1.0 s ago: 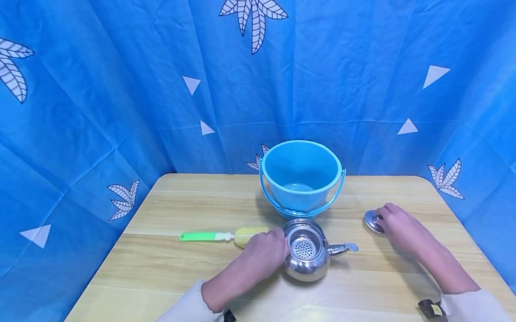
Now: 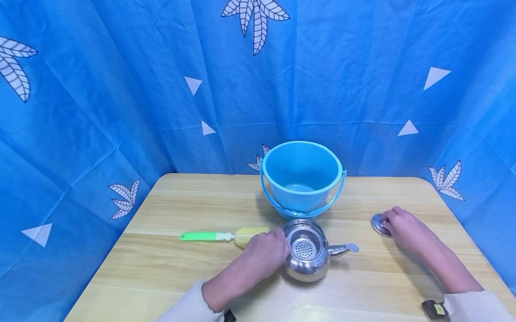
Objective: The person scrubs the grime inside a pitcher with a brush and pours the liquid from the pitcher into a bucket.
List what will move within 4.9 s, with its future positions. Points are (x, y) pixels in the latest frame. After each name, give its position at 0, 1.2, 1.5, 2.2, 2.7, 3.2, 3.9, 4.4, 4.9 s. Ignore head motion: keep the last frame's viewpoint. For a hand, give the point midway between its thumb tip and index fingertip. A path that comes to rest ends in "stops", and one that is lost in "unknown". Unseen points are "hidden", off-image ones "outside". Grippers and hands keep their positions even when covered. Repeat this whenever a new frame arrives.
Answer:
right hand: (382, 222) (374, 215) (365, 214) (343, 214) (329, 217) (317, 222) (305, 230) (302, 231) (306, 228)

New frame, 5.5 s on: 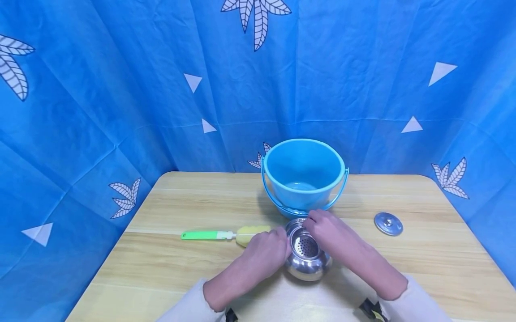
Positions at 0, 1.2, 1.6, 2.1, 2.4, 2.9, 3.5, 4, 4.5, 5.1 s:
perforated steel tea strainer: (306, 242) (306, 239) (306, 239) (306, 237) (307, 237) (306, 236) (310, 234) (315, 228) (325, 223) (337, 219)
right hand: (308, 229) (307, 226) (309, 224) (309, 224) (309, 224) (311, 225) (315, 223) (322, 217) (333, 212) (347, 207)

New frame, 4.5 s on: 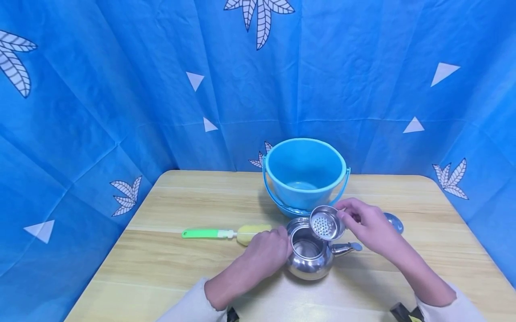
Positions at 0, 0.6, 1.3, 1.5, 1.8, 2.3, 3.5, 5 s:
perforated steel tea strainer: (327, 223) (339, 218) (355, 218) (357, 217) (359, 216) (362, 216) (362, 220) (364, 220)
right hand: (335, 212) (349, 207) (365, 208) (367, 209) (370, 209) (372, 209) (374, 217) (378, 215)

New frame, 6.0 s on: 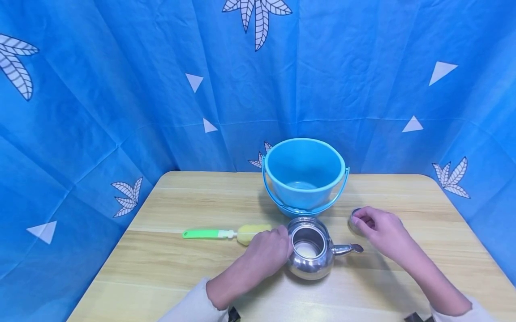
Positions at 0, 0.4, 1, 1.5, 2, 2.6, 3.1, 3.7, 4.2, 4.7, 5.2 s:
left hand: (281, 242) (281, 242) (282, 242) (282, 242) (282, 242) (283, 241) (285, 242) (269, 243) (239, 231) (217, 236) (211, 236)
right hand: (350, 221) (337, 228) (325, 234) (321, 240) (324, 244) stops

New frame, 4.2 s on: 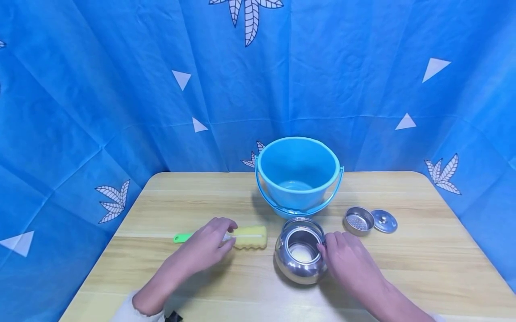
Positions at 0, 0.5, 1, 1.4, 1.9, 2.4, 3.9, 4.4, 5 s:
green-handled yellow sponge brush: (223, 237) (223, 237) (220, 237) (219, 237) (218, 235) (218, 230) (246, 226) (258, 227) (272, 227)
left hand: (232, 235) (209, 240) (203, 240) (203, 241) (202, 237) (202, 232) (231, 224) (246, 224) (261, 223)

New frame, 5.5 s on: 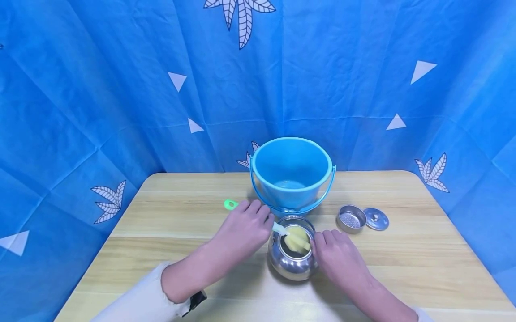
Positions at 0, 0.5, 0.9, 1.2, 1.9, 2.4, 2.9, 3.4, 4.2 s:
green-handled yellow sponge brush: (272, 225) (279, 228) (279, 230) (280, 232) (287, 233) (293, 232) (296, 231) (297, 227) (291, 224)
left hand: (263, 220) (267, 224) (269, 226) (272, 229) (280, 233) (286, 234) (290, 224) stops

